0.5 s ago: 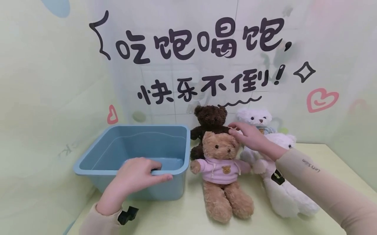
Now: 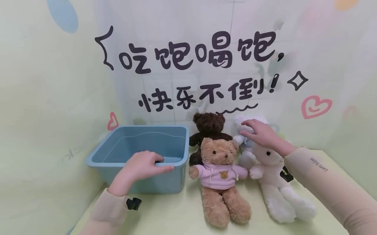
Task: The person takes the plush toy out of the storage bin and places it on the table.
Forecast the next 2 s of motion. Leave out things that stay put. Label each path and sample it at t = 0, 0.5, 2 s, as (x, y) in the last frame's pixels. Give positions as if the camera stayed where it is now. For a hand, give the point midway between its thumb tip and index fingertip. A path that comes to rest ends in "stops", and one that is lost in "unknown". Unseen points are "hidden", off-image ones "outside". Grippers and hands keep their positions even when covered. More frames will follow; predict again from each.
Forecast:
blue plastic storage bin: (141, 157) (146, 153) (150, 156)
left hand: (157, 169) (159, 162) (145, 100)
right hand: (236, 127) (254, 123) (279, 113)

